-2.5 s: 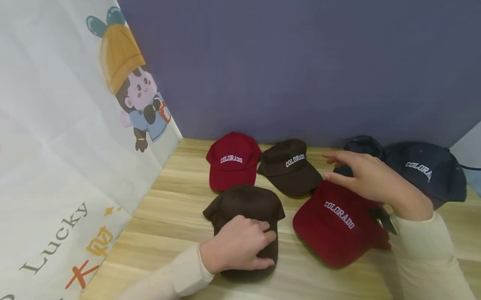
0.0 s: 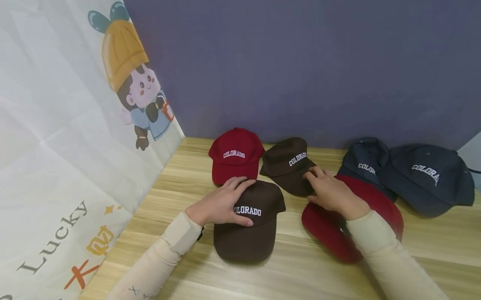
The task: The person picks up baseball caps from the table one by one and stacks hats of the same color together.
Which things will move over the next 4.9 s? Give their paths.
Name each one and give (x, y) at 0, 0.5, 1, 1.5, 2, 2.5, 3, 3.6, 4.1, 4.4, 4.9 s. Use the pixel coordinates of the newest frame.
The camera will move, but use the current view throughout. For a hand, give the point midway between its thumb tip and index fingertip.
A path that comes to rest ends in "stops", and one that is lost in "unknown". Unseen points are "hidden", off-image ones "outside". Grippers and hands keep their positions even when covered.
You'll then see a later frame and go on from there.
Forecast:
brown Colorado cap: (290, 167) (291, 166) (291, 161) (289, 155) (290, 163) (290, 164) (290, 164) (289, 165) (290, 163) (291, 159) (291, 154)
right hand: (309, 189) (315, 198) (307, 197) (309, 173) (320, 168) (314, 166) (314, 169) (316, 164) (316, 160) (318, 157) (323, 152)

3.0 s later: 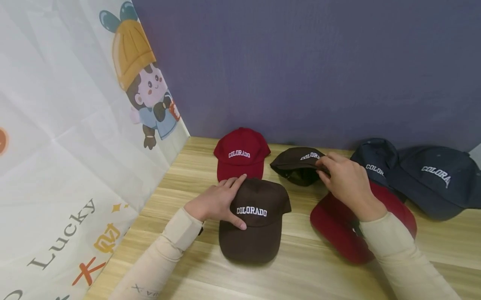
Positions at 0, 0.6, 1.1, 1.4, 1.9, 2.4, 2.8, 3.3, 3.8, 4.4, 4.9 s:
brown Colorado cap: (298, 164) (298, 165) (299, 163) (300, 159) (301, 154) (301, 153) stops
left hand: (248, 202) (250, 199) (248, 199) (244, 199) (232, 197) (224, 194) stops
right hand: (322, 170) (324, 164) (325, 161) (327, 157) (332, 152) (333, 151) (334, 151) (335, 151) (337, 150) (341, 149) (342, 150)

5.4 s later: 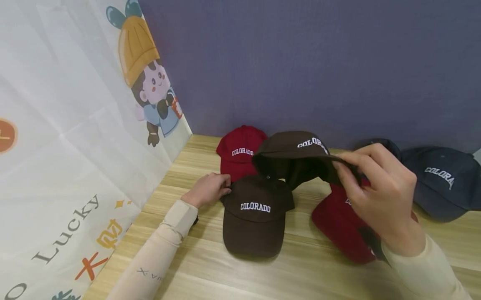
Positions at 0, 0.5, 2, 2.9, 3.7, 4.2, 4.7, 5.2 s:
brown Colorado cap: (296, 156) (291, 160) (280, 182) (264, 190) (262, 194) (261, 196) (260, 198) (259, 201)
right hand: (341, 156) (338, 164) (322, 187) (301, 197) (290, 202) (281, 209) (276, 216) (273, 224)

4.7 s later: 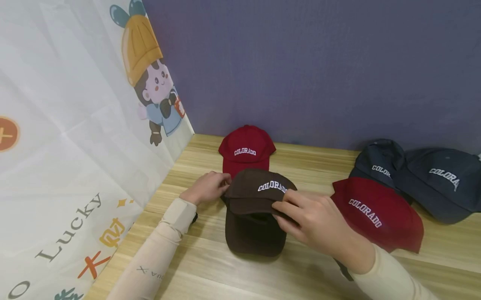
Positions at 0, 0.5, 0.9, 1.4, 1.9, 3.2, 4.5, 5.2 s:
brown Colorado cap: (260, 195) (260, 198) (259, 201) (259, 205) (259, 208) (258, 213) (258, 215) (252, 216)
left hand: (231, 188) (232, 186) (238, 180) (237, 189) (237, 190) (238, 192) (236, 194) (238, 187)
right hand: (276, 213) (274, 221) (272, 226) (269, 234) (268, 239) (265, 249) (264, 251) (256, 252)

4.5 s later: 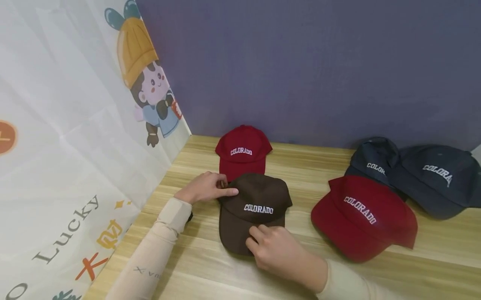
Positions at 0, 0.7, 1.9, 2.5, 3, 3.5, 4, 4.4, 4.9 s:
brown Colorado cap: (253, 213) (247, 214) (243, 221) stops
red Colorado cap: (361, 217) (361, 217) (360, 223) (354, 220) (337, 220) (329, 215) stops
left hand: (232, 193) (234, 186) (259, 193) (260, 192) (260, 192) (260, 191) (254, 181) (224, 165) (215, 155)
right hand: (260, 248) (251, 249) (359, 185) (366, 188) (338, 184) (329, 180) (343, 187) (354, 193) (351, 194)

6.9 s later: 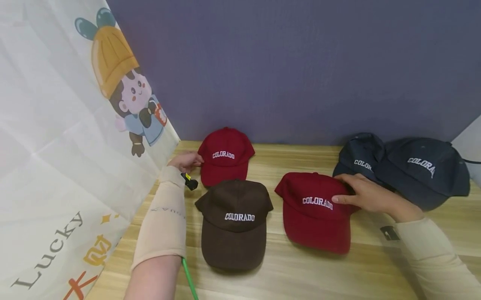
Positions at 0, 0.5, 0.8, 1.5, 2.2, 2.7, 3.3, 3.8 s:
red Colorado cap: (317, 212) (317, 212) (317, 212) (317, 212) (316, 210) (314, 209) (306, 206) (304, 204)
red Colorado cap: (225, 155) (225, 155) (225, 155) (224, 154) (225, 153) (226, 153) (222, 151) (219, 145)
left hand: (202, 161) (206, 160) (207, 161) (209, 164) (209, 162) (210, 167) (205, 164) (201, 152)
right hand: (336, 191) (336, 190) (335, 191) (336, 191) (335, 191) (335, 190) (328, 187) (327, 187)

